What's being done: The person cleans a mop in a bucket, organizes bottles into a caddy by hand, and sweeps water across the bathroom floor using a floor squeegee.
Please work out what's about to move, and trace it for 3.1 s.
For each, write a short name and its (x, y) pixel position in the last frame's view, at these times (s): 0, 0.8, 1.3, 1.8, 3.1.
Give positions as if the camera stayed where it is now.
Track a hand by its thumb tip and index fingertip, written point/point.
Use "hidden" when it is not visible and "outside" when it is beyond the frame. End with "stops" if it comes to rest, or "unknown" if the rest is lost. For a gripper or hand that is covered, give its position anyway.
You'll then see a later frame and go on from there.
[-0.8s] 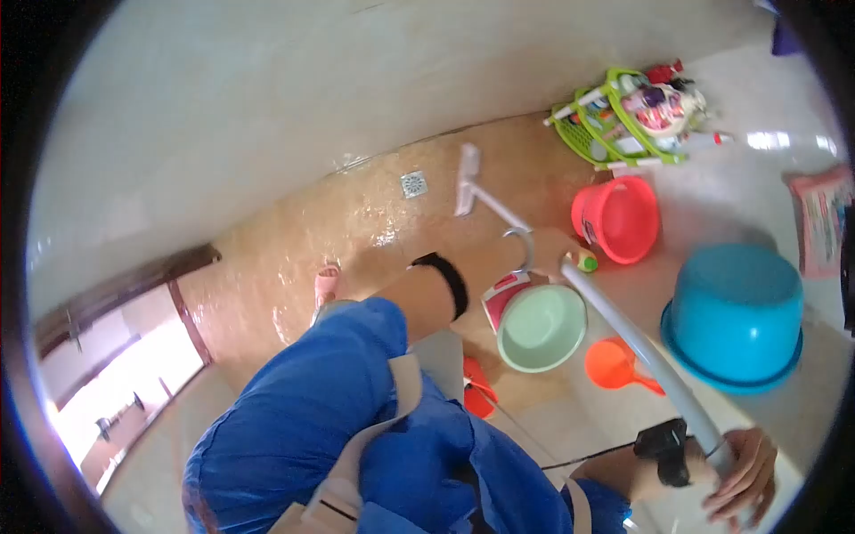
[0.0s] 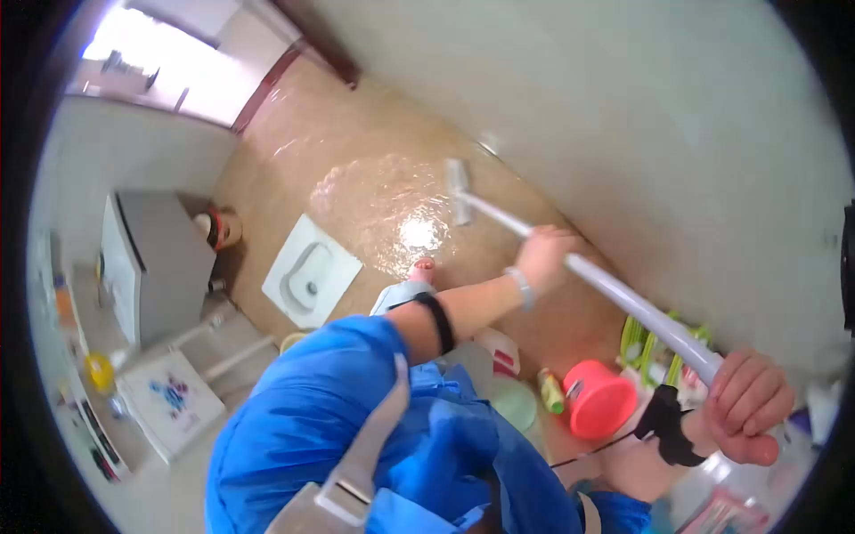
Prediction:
white long-handled floor squeegee: (590, 274) (278, 49) (190, 53) (159, 96) (97, 163)
left hand: (557, 270)/(562, 265) (345, 70)/(346, 72) (230, 66)/(232, 76) (193, 109)/(195, 108) (123, 158)/(124, 158)
right hand: (741, 453)/(730, 412) (173, 3)/outside outside (123, 60)/(131, 56) (61, 166)/(66, 160)

